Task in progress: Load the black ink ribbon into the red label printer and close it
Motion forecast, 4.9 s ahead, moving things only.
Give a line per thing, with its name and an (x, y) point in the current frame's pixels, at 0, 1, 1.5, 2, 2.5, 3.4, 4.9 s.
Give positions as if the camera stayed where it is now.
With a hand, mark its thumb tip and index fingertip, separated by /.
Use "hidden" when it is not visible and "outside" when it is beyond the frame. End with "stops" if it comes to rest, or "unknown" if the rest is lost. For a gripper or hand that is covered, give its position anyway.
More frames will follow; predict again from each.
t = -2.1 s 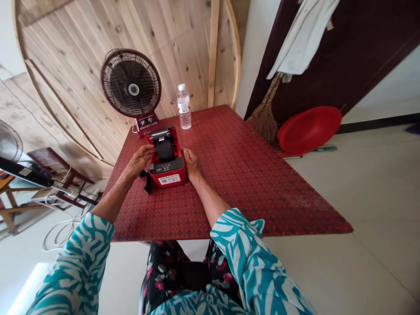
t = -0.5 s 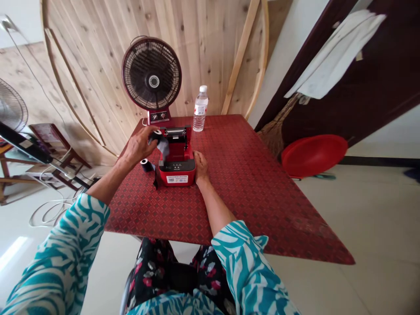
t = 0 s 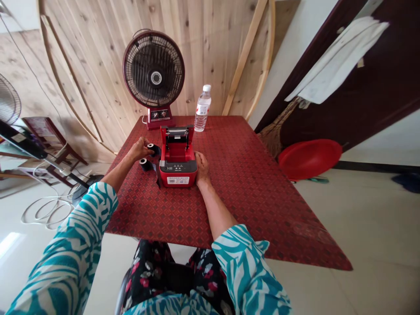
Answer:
black ink ribbon roll: (145, 164) (168, 147) (177, 160) (178, 163) (178, 162) hidden hidden
left hand: (153, 153)/(148, 145) (163, 150)/(165, 140) (175, 160)/(179, 160) (175, 161)/(176, 163) (173, 162)/(175, 160) (159, 159)/(165, 155) (161, 161)/(162, 152)
right hand: (196, 154)/(191, 153) (195, 154)/(190, 153) (195, 154)/(190, 152) (195, 154)/(190, 153) (198, 129)/(189, 131) (202, 153)/(190, 152) (204, 155)/(194, 151)

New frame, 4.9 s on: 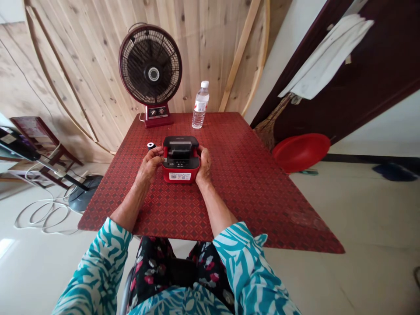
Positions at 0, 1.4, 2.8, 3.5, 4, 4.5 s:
black ink ribbon roll: (151, 147) (151, 147) (151, 147) (152, 150) (141, 144) (180, 151)
black ink ribbon roll: hidden (180, 154) (147, 163) (151, 160) stops
left hand: (162, 159)/(162, 150) (181, 155)/(184, 155) (150, 163)/(147, 155) (153, 154)/(152, 150) (141, 139)/(140, 135) (177, 151)/(181, 148)

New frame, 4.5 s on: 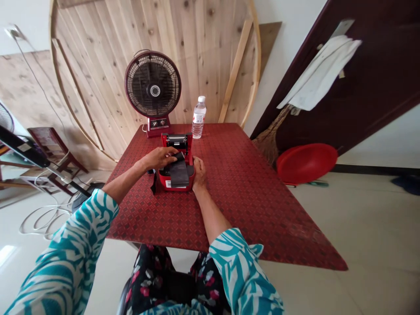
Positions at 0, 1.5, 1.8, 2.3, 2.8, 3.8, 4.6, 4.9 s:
left hand: (175, 159)/(179, 157) (174, 166)/(172, 164) (173, 165)/(167, 152) (163, 160)/(170, 165) (161, 164)/(160, 157) (162, 167)/(162, 155) (161, 161)/(163, 157) (171, 156)/(174, 156)

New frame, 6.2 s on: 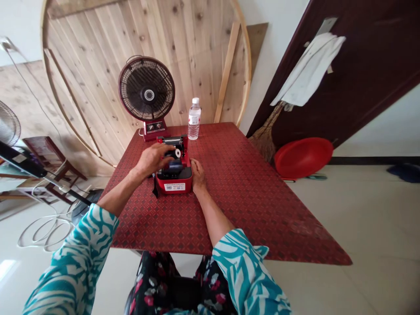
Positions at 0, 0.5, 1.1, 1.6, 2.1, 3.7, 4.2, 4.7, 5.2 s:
black ink ribbon roll: (173, 154) (160, 156) (148, 159) stops
black ink ribbon roll: (154, 181) (154, 181) (154, 181) (137, 166) (173, 160) (172, 169) hidden hidden hidden

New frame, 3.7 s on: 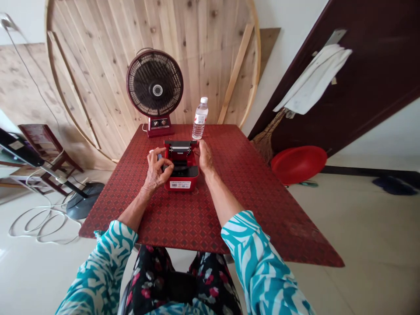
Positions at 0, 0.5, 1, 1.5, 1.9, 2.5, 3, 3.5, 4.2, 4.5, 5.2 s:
black ink ribbon roll: (180, 166) hidden hidden hidden hidden (179, 164) (178, 159) (177, 160) (144, 155) (153, 163) (157, 168)
left hand: (171, 166)/(171, 166) (162, 161)/(170, 162) (156, 160)/(156, 158) (165, 167)/(161, 164) (164, 168)/(161, 167) (162, 162)/(159, 164) (178, 160)/(180, 160) (171, 163)/(177, 164) (148, 154)/(145, 146) (156, 165)/(152, 157) (152, 169)/(151, 161)

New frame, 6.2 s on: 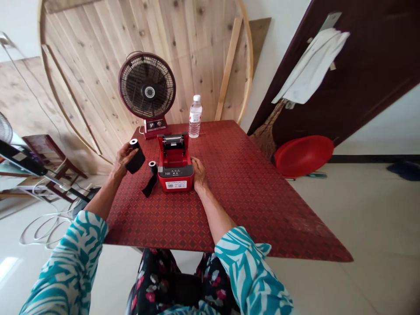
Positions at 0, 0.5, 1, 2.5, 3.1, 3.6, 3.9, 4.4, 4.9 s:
black ink ribbon roll: (135, 151) (175, 154) hidden (176, 165) (175, 166) hidden hidden hidden hidden
left hand: (139, 150)/(138, 144) (173, 156)/(177, 153) unknown
right hand: (193, 160)/(188, 158) (192, 160)/(187, 158) (191, 160)/(187, 158) (194, 157)/(190, 155) (195, 139)/(188, 142) (196, 157)/(188, 160) (196, 158)/(188, 162) (197, 159)/(192, 157) (196, 159)/(190, 158)

